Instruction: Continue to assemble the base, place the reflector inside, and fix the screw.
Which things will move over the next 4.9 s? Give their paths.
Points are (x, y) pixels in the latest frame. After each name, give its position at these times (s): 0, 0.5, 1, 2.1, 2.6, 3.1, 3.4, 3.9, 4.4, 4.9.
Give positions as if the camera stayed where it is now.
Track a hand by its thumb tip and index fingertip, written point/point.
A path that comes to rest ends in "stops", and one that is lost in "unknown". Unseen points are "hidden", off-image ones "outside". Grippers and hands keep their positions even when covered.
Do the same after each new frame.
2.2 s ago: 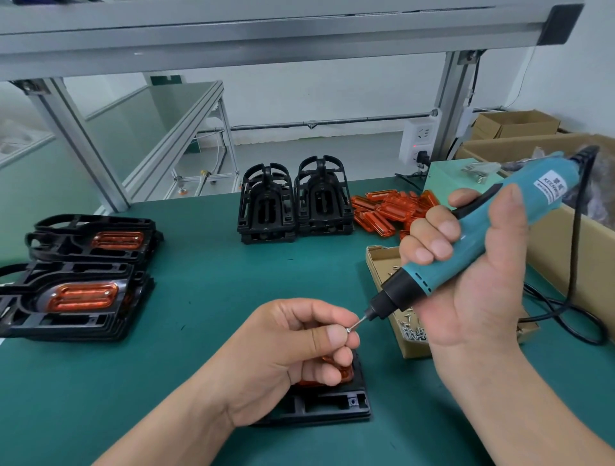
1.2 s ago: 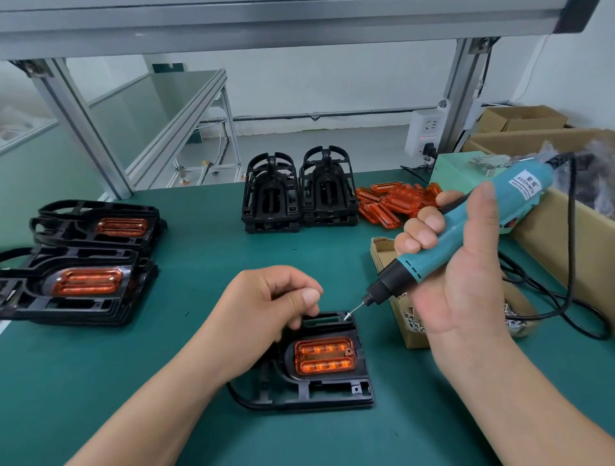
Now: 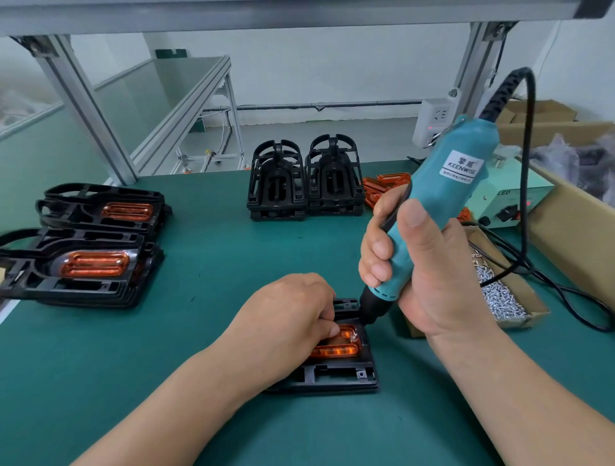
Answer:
teal electric screwdriver: (430, 211) (414, 206) (406, 206) (430, 201) (461, 210) (475, 210) (472, 210) (471, 208) (455, 218) (455, 218)
left hand: (337, 318)/(323, 322) (338, 322)/(323, 322) (338, 323)/(321, 323) (338, 320)/(323, 320) (324, 274)/(320, 277) (330, 292)/(342, 292) (337, 302)/(347, 301) (340, 302)/(346, 299) (334, 295)/(342, 284) (342, 294)/(348, 260)
right hand: (401, 205)/(376, 214) (378, 215)/(355, 225) (359, 222)/(353, 234) (398, 194)/(370, 199) (485, 167)/(443, 183) (504, 167)/(460, 177) (504, 168)/(456, 179) (503, 170)/(453, 179) (489, 178)/(438, 190) (491, 180)/(438, 191)

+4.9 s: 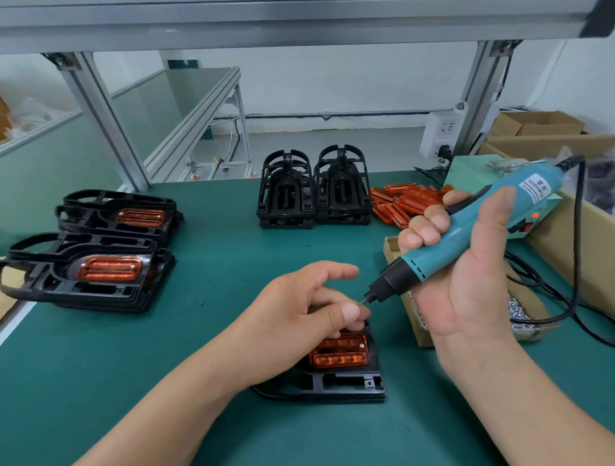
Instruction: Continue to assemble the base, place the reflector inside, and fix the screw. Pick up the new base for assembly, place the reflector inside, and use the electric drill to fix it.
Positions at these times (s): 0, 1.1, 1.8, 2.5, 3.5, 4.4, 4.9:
teal electric screwdriver: (463, 231) (384, 236) (285, 218) (288, 222) (468, 225) hidden hidden
black plastic base with orange reflector: (322, 362) (313, 361) (309, 363) (309, 364) (315, 360) hidden hidden
small silver screw: (358, 305) (299, 351) hidden hidden hidden hidden hidden
left hand: (351, 303)/(357, 270) (311, 320)/(318, 310) (306, 322)/(294, 322) (297, 321)/(285, 325) (347, 391)/(343, 305) unknown
right hand: (499, 193)/(447, 203) (366, 225)/(340, 228) (245, 234)/(263, 247) (243, 249)/(271, 266) (495, 181)/(455, 199) unknown

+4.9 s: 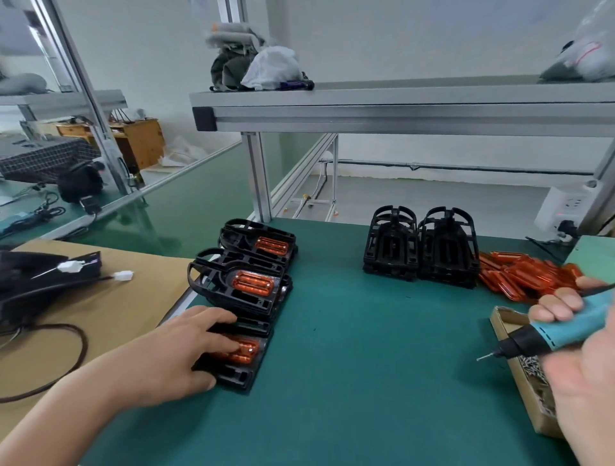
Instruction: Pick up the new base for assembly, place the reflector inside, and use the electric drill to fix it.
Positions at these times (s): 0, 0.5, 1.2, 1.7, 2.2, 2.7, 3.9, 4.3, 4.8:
teal electric screwdriver: hidden hidden (607, 316) (609, 319) (604, 317) (604, 315) (597, 316) (597, 316) outside
black plastic base: (392, 241) (392, 241) (392, 241) (395, 239) (387, 229) (411, 267) (409, 338) (417, 348) (403, 361)

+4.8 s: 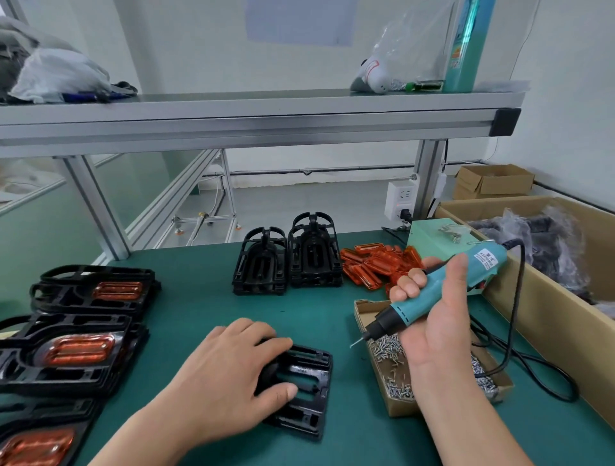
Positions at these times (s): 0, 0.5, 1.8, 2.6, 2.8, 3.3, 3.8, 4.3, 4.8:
teal electric screwdriver: (435, 290) (462, 289) (460, 294) (446, 291) (440, 290) (434, 289) (432, 290) (434, 290) (465, 287)
black plastic base: (274, 386) (287, 410) (283, 418) stops
orange reflector: hidden hidden hidden (291, 352) (290, 373) (288, 380) (308, 399) (305, 406) (303, 408)
left hand: (296, 386)/(294, 337) (303, 372)/(294, 337) (356, 269)/(365, 270) (273, 346)/(305, 323) (273, 359)/(300, 344) (269, 367)/(302, 361) (298, 377)/(297, 384) (304, 389)/(304, 378) (307, 418)/(311, 399)
right hand: (457, 252)/(426, 263) (489, 261)/(461, 265) (486, 259)/(455, 265) (470, 255)/(440, 265) (460, 254)/(433, 267) (451, 256)/(422, 268) (449, 256)/(420, 269) (453, 257)/(422, 267) (487, 254)/(456, 263)

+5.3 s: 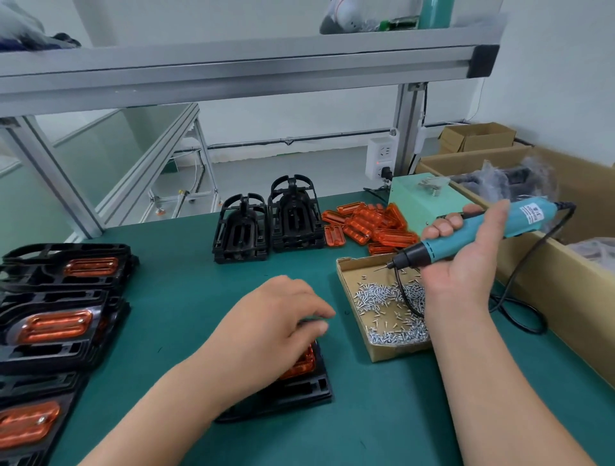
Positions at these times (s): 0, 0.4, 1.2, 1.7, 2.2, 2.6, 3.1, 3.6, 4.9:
teal electric screwdriver: (471, 233) (468, 231) (465, 234) (442, 231) (386, 233) (386, 244) (384, 247) (373, 251) (366, 247)
small silver screw: hidden hidden hidden (274, 277) (287, 306) (298, 329) (303, 334) (303, 338) (312, 350)
left hand: (324, 323)/(334, 316) (398, 328)/(400, 328) (393, 308)/(393, 314) (269, 278)/(277, 270) (277, 328)/(284, 316) (281, 331)/(289, 326) (289, 339)/(297, 330) (286, 340)/(293, 327) (285, 339)/(269, 308)
right hand: (497, 200)/(466, 213) (494, 201)/(462, 211) (489, 201)/(459, 211) (464, 196)/(434, 209) (398, 190)/(371, 208) (398, 203)/(371, 220) (399, 206)/(370, 222) (388, 211)/(358, 226) (355, 221)/(338, 239)

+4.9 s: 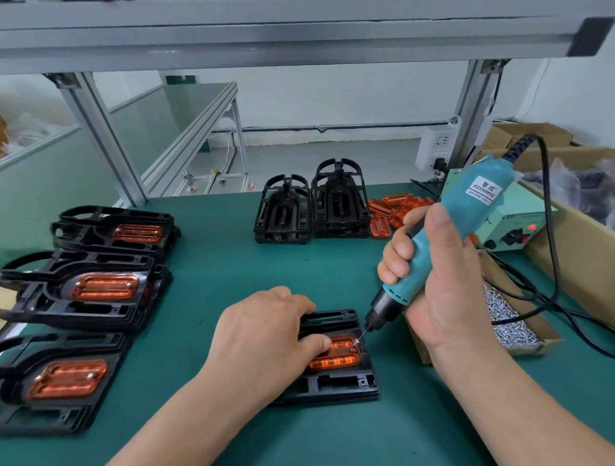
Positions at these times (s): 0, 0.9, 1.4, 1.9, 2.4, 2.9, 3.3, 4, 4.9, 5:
teal electric screwdriver: (440, 238) (387, 228) (364, 235) (365, 238) (380, 241) (441, 235) (447, 239) (460, 238) stops
left hand: (333, 328)/(314, 294) (332, 330)/(310, 307) (331, 331)/(310, 307) (331, 331)/(310, 309) (332, 331)/(309, 310) (266, 287)/(294, 268) (306, 303)/(319, 306) (345, 330)/(351, 320) (346, 339)/(347, 324) (343, 339)/(346, 327)
right hand: (429, 208)/(407, 227) (347, 231)/(341, 240) (317, 246)/(330, 261) (320, 255)/(328, 259) (336, 241)/(336, 247) (438, 198)/(421, 212) (449, 198)/(430, 213) (475, 192)/(446, 205) (457, 198)/(434, 213) (453, 195)/(433, 212)

